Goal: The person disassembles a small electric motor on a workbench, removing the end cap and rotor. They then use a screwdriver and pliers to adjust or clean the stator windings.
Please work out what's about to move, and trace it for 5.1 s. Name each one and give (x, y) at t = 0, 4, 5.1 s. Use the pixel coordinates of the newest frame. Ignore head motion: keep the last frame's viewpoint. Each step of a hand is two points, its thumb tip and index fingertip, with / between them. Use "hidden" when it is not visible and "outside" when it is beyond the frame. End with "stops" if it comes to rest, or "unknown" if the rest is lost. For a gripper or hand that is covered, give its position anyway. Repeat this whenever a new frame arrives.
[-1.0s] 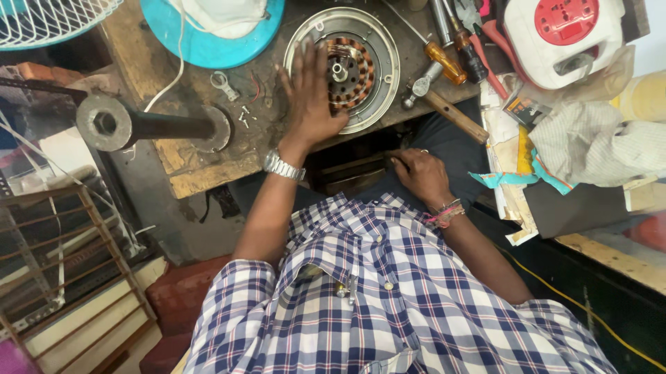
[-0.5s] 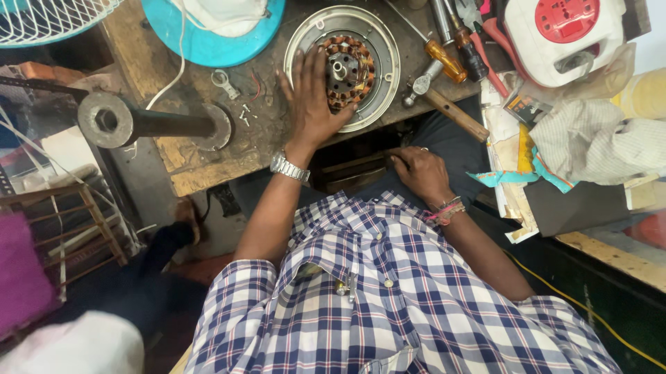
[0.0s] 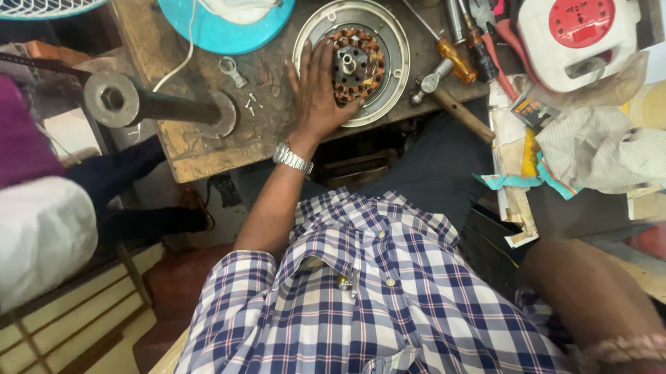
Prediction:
right hand: (456, 214)/(452, 209) outside (385, 76)/(386, 49)

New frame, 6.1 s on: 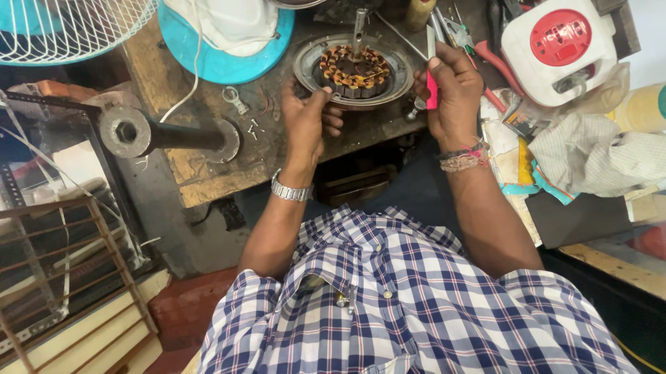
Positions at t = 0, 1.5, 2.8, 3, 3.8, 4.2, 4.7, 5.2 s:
fan motor with copper stator in round metal housing: (354, 71) (348, 86) (352, 86) (352, 85) (351, 87) (353, 93) (350, 90) (349, 85)
pink utility knife: (432, 75) (390, 95) hidden hidden hidden hidden hidden hidden
left hand: (326, 89)/(303, 72) (367, 120)/(328, 59) (373, 112)/(331, 66) stops
right hand: (434, 61)/(431, 46) (387, 103)/(389, 82) (375, 100)/(374, 77) (374, 101)/(371, 77) (374, 99)/(369, 75) stops

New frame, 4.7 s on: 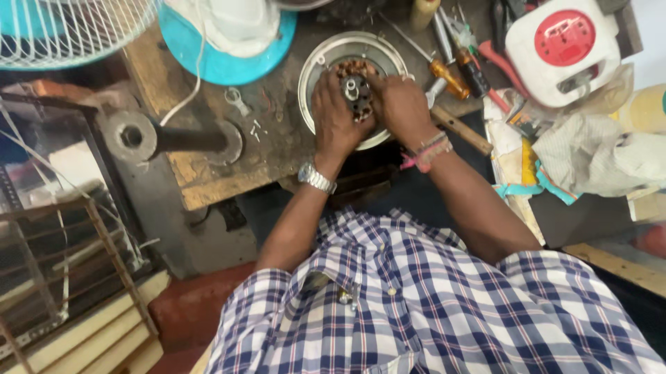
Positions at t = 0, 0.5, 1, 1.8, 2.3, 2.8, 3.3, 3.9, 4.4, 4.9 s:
pink utility knife: hidden hidden (386, 86) (378, 82) (377, 82) (373, 78) (374, 78) (387, 75) (372, 72) (377, 76)
right hand: (377, 97)/(370, 74) (376, 95)/(370, 74) (388, 104)/(384, 79) (382, 108)/(380, 83) (382, 107)/(377, 84) (384, 107)/(377, 80) (385, 108)/(380, 83) (389, 90)/(388, 65) (379, 88)/(376, 66) (384, 90)/(380, 69)

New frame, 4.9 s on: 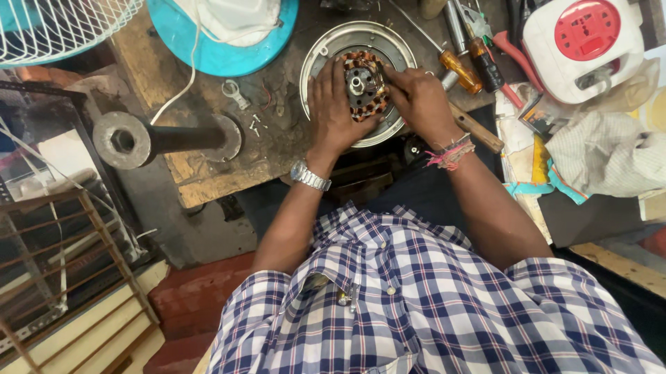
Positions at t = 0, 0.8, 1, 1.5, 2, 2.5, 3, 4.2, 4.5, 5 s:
pink utility knife: (381, 75) (391, 110) (391, 111) (410, 78) (430, 44) (451, 8) stops
right hand: (388, 89)/(385, 67) (386, 94)/(383, 71) (386, 96)/(384, 71) (377, 107)/(374, 84) (451, 61)/(450, 47) (382, 97)/(368, 84) (378, 90)/(385, 81) (380, 95)/(366, 81) (380, 101)/(366, 86) (416, 95)/(414, 71)

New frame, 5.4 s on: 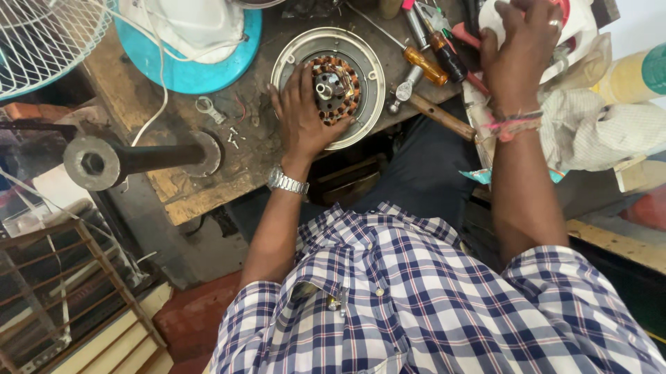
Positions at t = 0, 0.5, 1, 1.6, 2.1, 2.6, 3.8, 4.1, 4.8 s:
red-handled pliers: (461, 46) (461, 46) (441, 28) (465, 20) (423, 104) (382, 124) (368, 133) (367, 129) (372, 123)
right hand: (490, 40)/(495, 14) (440, 58)/(442, 33) (457, 29)/(466, 32) (510, 19)/(505, 6) (457, 146)/(449, 110) (393, 166)/(381, 142) (379, 162)/(378, 153) (379, 154)/(383, 153) (384, 142)/(385, 122)

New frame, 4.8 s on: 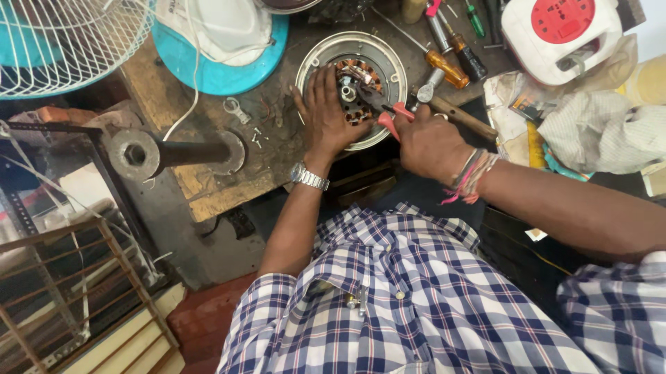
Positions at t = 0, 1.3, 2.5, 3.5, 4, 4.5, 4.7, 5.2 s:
red-handled pliers: (393, 116) (392, 118) (409, 99) (475, 39) stops
small yellowish insulation strip: hidden hidden hidden (370, 85) (369, 84) (374, 85) (393, 84) (401, 80)
left hand: (374, 124)/(329, 66) (371, 124)/(328, 65) (369, 127)/(331, 65) (359, 132)/(326, 65) stops
right hand: (403, 138)/(405, 118) (396, 150)/(393, 135) (441, 122)/(422, 105) (381, 103)/(387, 89) (375, 100)/(383, 96) (378, 101)/(385, 99) (402, 96)/(404, 97) (410, 97)/(410, 97)

